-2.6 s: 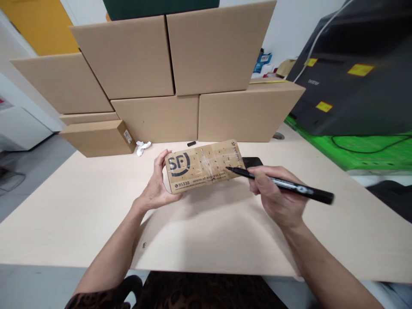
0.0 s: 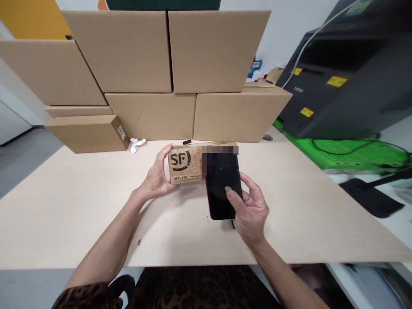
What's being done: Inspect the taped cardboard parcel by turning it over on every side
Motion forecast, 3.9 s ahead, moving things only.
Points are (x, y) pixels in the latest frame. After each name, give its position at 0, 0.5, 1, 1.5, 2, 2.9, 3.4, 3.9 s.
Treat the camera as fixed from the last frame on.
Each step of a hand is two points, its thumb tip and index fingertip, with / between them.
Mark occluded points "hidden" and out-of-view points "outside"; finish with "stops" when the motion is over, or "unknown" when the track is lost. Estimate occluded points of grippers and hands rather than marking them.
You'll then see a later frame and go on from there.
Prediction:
smartphone with red edges: (223, 184) (216, 178) (216, 178) (216, 178) (214, 176) (223, 174) (259, 170) (253, 173)
right hand: (226, 190)/(235, 175) (220, 183)/(228, 169) (219, 183)/(227, 170) (220, 183)/(229, 170) (220, 181)/(226, 168) (228, 177)/(238, 167) (262, 167)/(268, 168) (252, 169)/(260, 167)

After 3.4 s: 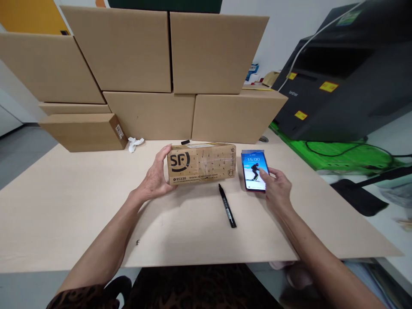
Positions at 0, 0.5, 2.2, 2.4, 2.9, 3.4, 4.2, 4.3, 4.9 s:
SF Express cardboard parcel with yellow tape: (202, 163) (201, 164) (207, 176) (208, 173) (193, 156) (194, 161) (178, 154) (181, 158) (204, 179)
black marker pen: (227, 206) (227, 206) (227, 206) (227, 206) (227, 206) (227, 206) (231, 174) (232, 173) (234, 167)
smartphone with red edges: (256, 171) (249, 173) (253, 160) stops
right hand: (258, 167)/(264, 169) (249, 170)/(256, 168) (239, 150)/(218, 157) (244, 151)/(223, 158) (234, 160)/(220, 159) (231, 160)/(220, 167) (225, 169)/(223, 161) (227, 161)/(223, 157) (251, 156)/(229, 149)

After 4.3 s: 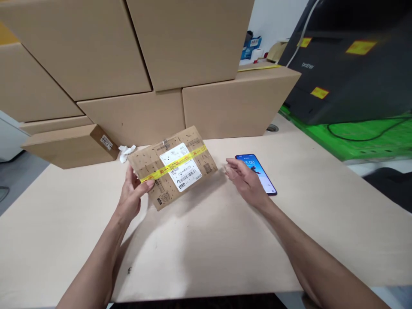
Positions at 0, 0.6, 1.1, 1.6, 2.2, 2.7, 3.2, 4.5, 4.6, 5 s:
SF Express cardboard parcel with yellow tape: (173, 167) (199, 191) (184, 164) (200, 171) (197, 181) (190, 174) (211, 178) (212, 182) (216, 195) (195, 177)
black marker pen: (232, 180) (233, 176) (233, 170) stops
left hand: (154, 179)/(145, 161) (160, 173)/(174, 176) (138, 175)/(152, 190) (171, 193)/(182, 179) (160, 178)/(178, 178) (138, 191)/(156, 161) (169, 220)/(183, 179) (184, 219)/(185, 177) (184, 219)/(183, 182) (164, 193)/(174, 170)
right hand: (225, 166)/(222, 159) (253, 163)/(227, 151) (227, 166)/(215, 166) (232, 170)/(214, 163) (225, 168)/(214, 167) (219, 173)/(215, 172) (234, 166)/(214, 170) (239, 186)/(218, 169) (245, 184)/(224, 167) (227, 180)/(212, 172)

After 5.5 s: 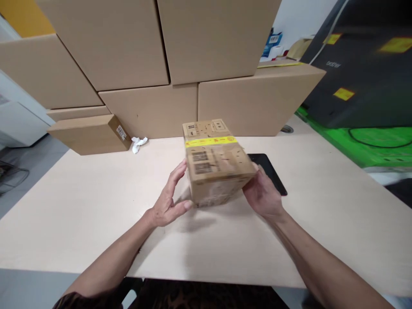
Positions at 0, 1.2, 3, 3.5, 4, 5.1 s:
SF Express cardboard parcel with yellow tape: (216, 162) (218, 191) (204, 183) (205, 186) (216, 165) (201, 166)
left hand: (190, 208)/(187, 168) (193, 223)/(184, 171) (195, 220)/(168, 170) (196, 218)/(182, 177) (175, 206)/(168, 155) (179, 199)/(166, 153)
right hand: (257, 171)/(239, 167) (256, 178)/(229, 169) (227, 218)/(266, 159) (222, 214)/(237, 182) (247, 200)/(245, 152) (223, 204)/(231, 153)

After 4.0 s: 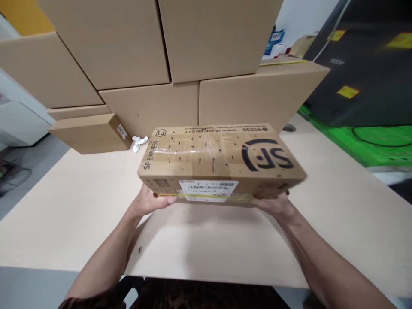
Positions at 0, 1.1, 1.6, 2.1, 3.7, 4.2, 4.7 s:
SF Express cardboard parcel with yellow tape: (218, 165) (202, 165) (229, 194) hidden (214, 161) (221, 153) (218, 159)
left hand: (176, 206)/(169, 154) (180, 198)/(167, 153) (196, 238)/(180, 170) (185, 233)/(168, 161) (166, 167)/(173, 181) (191, 197)/(183, 159) (174, 182)/(166, 151)
right hand: (249, 200)/(247, 151) (225, 204)/(233, 153) unknown

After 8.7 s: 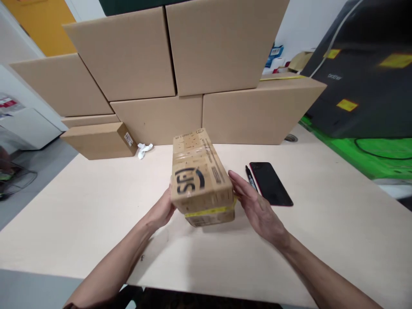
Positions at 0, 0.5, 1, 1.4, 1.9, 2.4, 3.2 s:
SF Express cardboard parcel with yellow tape: (202, 177) (210, 158) (214, 178) (194, 165) (210, 170) (221, 179) (220, 168)
right hand: (252, 196)/(229, 172) (274, 194)/(248, 166) (274, 203)/(251, 163) (217, 230)/(217, 184) (252, 206)/(251, 167) (267, 188)/(249, 160) (258, 165)/(235, 172)

